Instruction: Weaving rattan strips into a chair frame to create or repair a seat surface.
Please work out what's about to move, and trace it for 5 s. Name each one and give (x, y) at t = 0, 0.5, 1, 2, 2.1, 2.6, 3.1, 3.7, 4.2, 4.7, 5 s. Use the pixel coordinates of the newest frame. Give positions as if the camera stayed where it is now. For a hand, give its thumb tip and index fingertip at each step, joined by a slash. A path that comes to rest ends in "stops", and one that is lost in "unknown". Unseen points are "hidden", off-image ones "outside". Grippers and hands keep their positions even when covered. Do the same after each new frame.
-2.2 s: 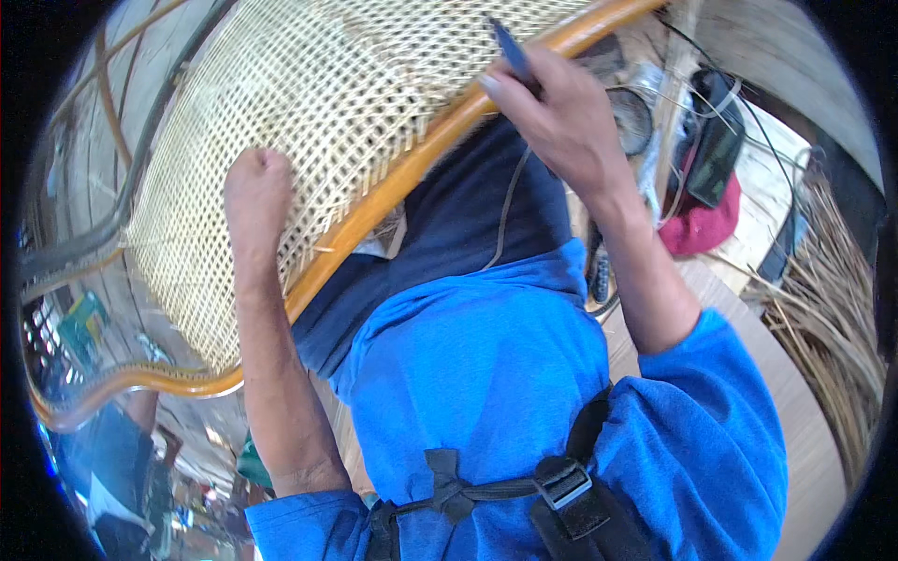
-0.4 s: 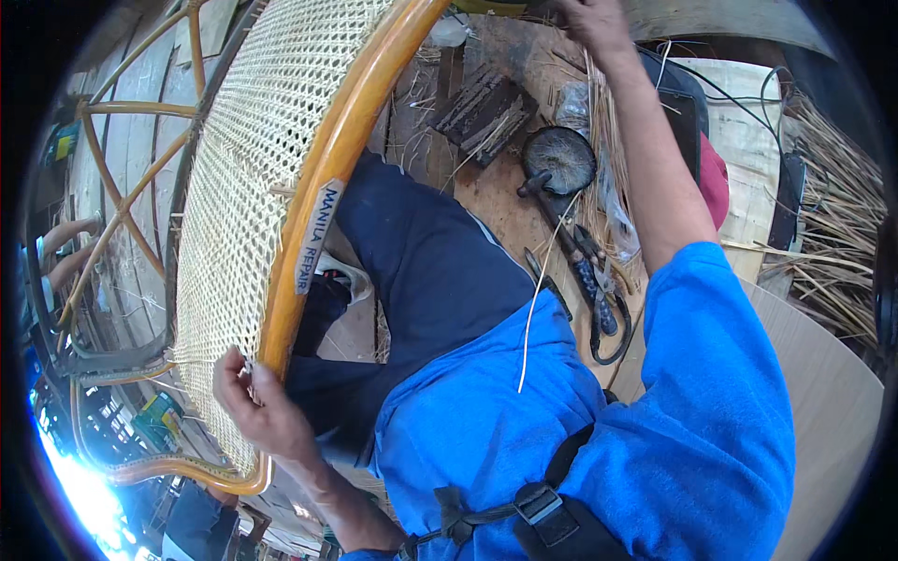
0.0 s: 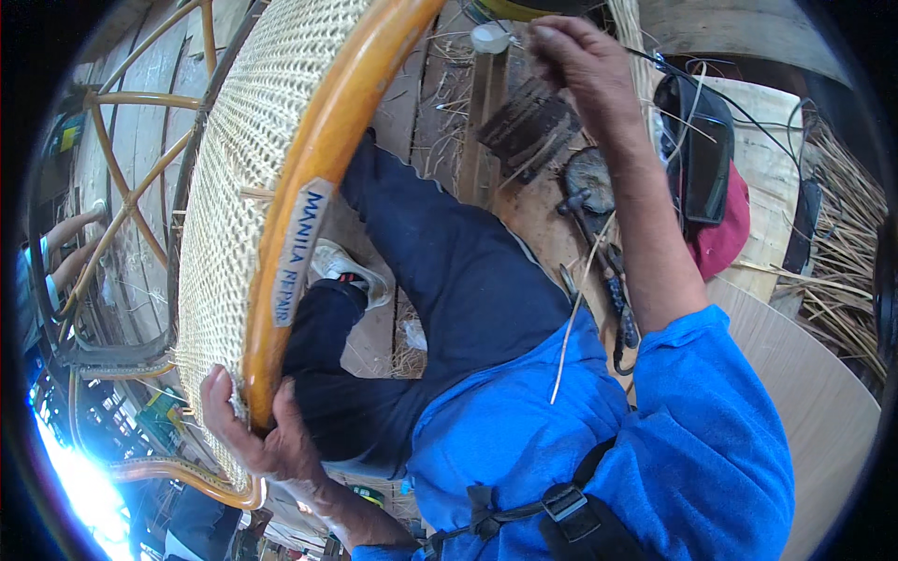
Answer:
rattan chair frame with woven cane panel: (239, 196) (135, 123) (124, 174) (123, 201) (119, 204) (183, 107) (265, 179) (251, 195) stops
small stick with white glue tip: hidden (423, 84) (423, 84) (447, 130) (446, 128) (378, 57) (464, 135) (468, 268) (195, 194) (175, 342) (179, 355)
left hand: (271, 386)/(221, 374) (94, 422)/(76, 413) (229, 443)/(239, 441) (211, 427)/(228, 435) (212, 428)/(229, 437) (172, 392)/(121, 366) (319, 380)/(267, 357) (463, 261)/(453, 252) (499, 307)/(486, 305) unknown
right hand: (541, 30)/(528, 25) (415, 127)/(414, 131) (434, 115)/(435, 121) (461, 136)/(466, 146) (461, 134)/(464, 139) (413, 70)/(413, 75) (500, 124)/(493, 124) (558, 189)/(546, 180) (299, 108)/(291, 108) (248, 251)/(254, 239) (248, 264)/(257, 253)

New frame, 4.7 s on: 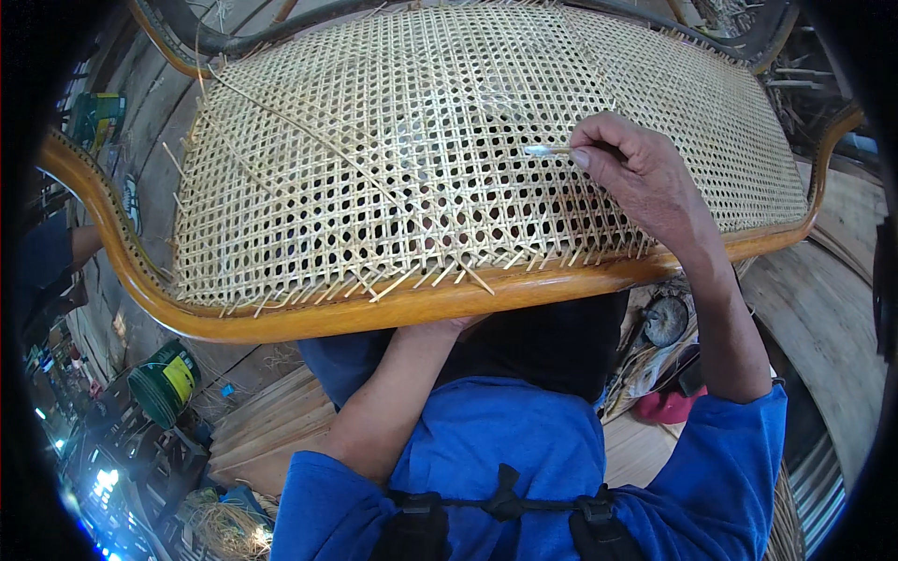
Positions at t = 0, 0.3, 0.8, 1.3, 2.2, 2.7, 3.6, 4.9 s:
small stick with white glue tip: (547, 151) (532, 159) (524, 155) (528, 158) (517, 144) (515, 146) (519, 154) (495, 111)
right hand: (575, 154)/(578, 150) (560, 158)/(562, 156) (553, 147)/(556, 147) (556, 150)/(558, 147) (540, 132)/(545, 128) (536, 133)/(538, 126) (544, 119)/(551, 133) (540, 124)/(548, 129)

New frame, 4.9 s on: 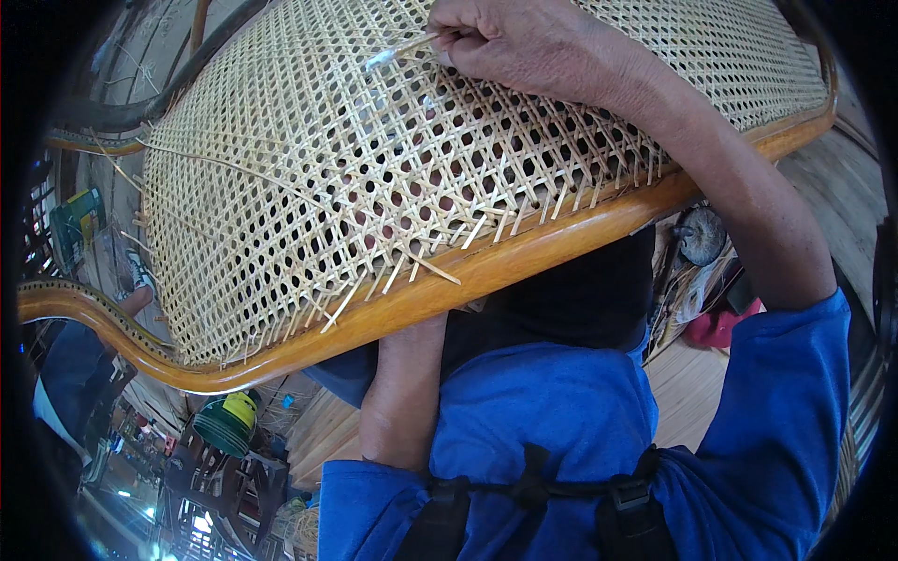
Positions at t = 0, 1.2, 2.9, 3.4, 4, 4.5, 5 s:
small stick with white glue tip: (396, 52) (408, 71) hidden (749, 180) hidden hidden hidden
black loop-handled snips: hidden hidden hidden (635, 347) (635, 347) (635, 347) (657, 359)
right hand: (453, 45)/(471, 46) (454, 57)/(474, 56) (784, 23)/outside (748, 197)/(750, 191) (755, 167)/(754, 156) (611, 349)/(645, 338) (641, 369)/(653, 356)

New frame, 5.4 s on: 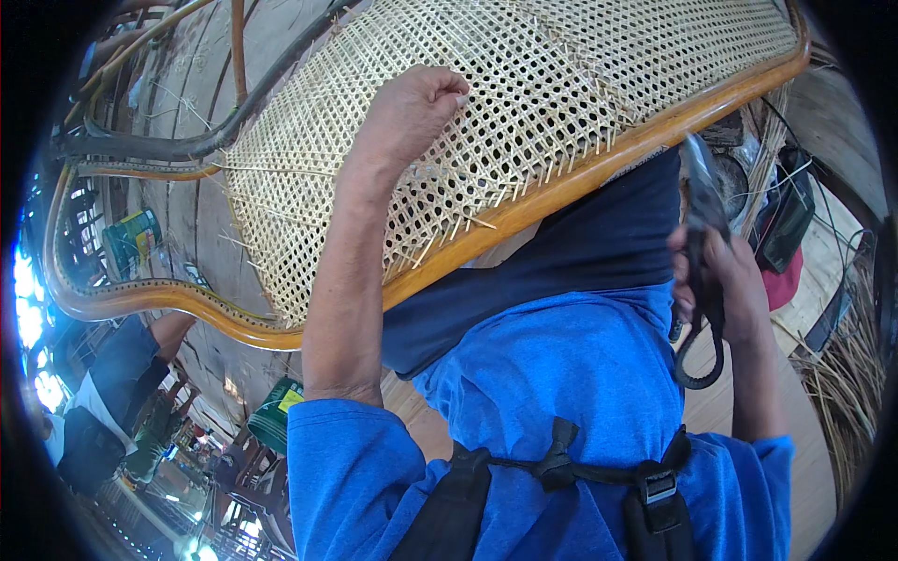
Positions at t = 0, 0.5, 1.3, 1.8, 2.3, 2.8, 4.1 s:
black loop-handled snips: (704, 245) (590, 125) (569, 117) (565, 122) (699, 168) (700, 278) hidden
left hand: (465, 99)/(461, 89) (467, 102)/(461, 106) (466, 106)/(461, 101) (464, 109)/(458, 111) (437, 214)/(436, 198) (508, 256)/(510, 251) (391, 245)/(414, 211)
right hand: (709, 224)/(676, 241) (535, 112)/(595, 153) (517, 101)/(581, 144) (518, 109)/(579, 149) (702, 177)/(682, 201) (711, 248)/(710, 243) (475, 128)/(465, 114)

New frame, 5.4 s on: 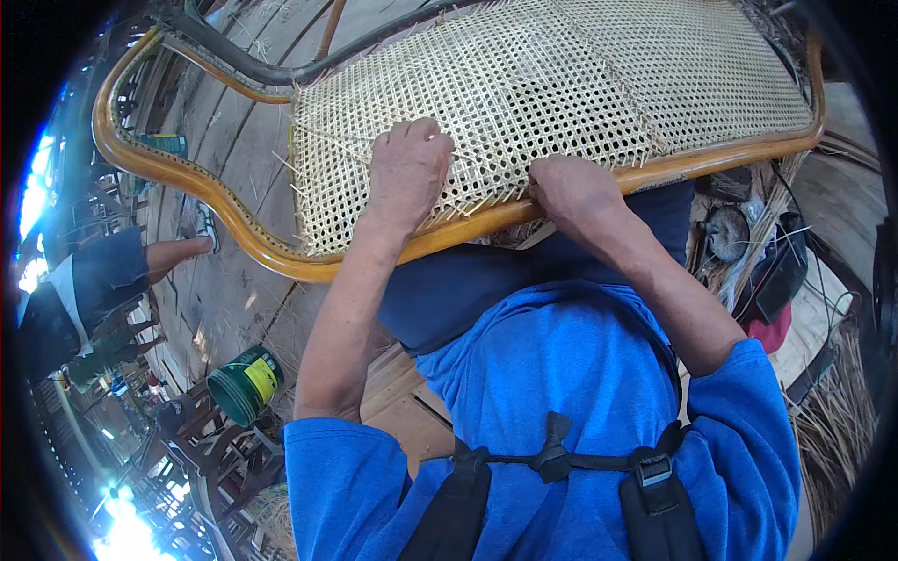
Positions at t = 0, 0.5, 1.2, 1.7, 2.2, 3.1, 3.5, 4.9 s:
rattan chair frame with woven cane panel: (582, 77) (582, 77) (582, 77) (582, 77) (578, 82) (583, 64) (567, 57) outside
long thin rattan strip: (351, 149) (367, 154) (369, 164) (371, 171) (371, 171) (371, 171) hidden hidden
left hand: (450, 153)/(446, 146) (457, 158)/(441, 165) (420, 138)/(404, 142) (301, 108)/(299, 109) (174, 136)/(146, 133) (194, 161)/(194, 159) (174, 179)/(182, 184) (402, 68)/(388, 39)
right hand: (548, 191)/(545, 190) (540, 186)/(548, 190) (540, 190)/(551, 194) (542, 201)/(552, 206) (637, 198)/(635, 204) (713, 155)/(701, 159) (710, 109)/(699, 122) (750, 164)/(749, 148)

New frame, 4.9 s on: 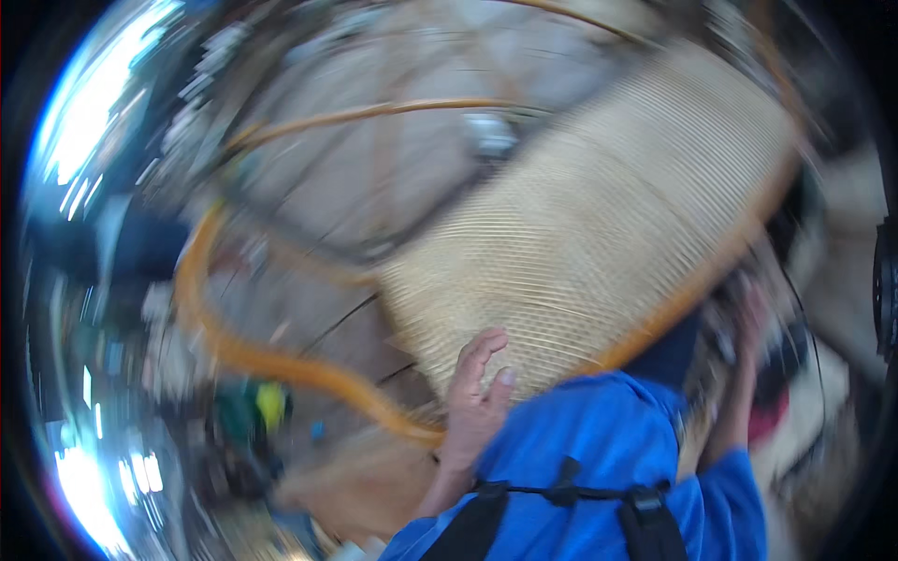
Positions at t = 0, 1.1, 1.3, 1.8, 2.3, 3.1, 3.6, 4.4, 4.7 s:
awl with dark patterned handle: hidden hidden hidden (699, 407) (667, 384) (611, 345) (566, 311) (543, 278) (534, 260)
long thin rattan strip: hidden (668, 301) (673, 307) (455, 271) (582, 301) (563, 285) (608, 318) (626, 307) (623, 305)
left hand: (501, 370)/(486, 343) (683, 386)/(692, 365) (671, 354)/(668, 359) (587, 303)/(588, 300) (652, 337)/(656, 327) (610, 361)/(604, 355) (578, 334)/(562, 336) (593, 308)/(584, 307) (597, 309)/(578, 298)
right hand: (742, 292)/(742, 276) (729, 351)/(734, 344) (777, 330)/(774, 324) (777, 297)/(774, 293) (691, 357)/(692, 356) (642, 356)/(637, 344) (636, 344)/(642, 340) (627, 327)/(635, 333) (619, 319)/(633, 325)

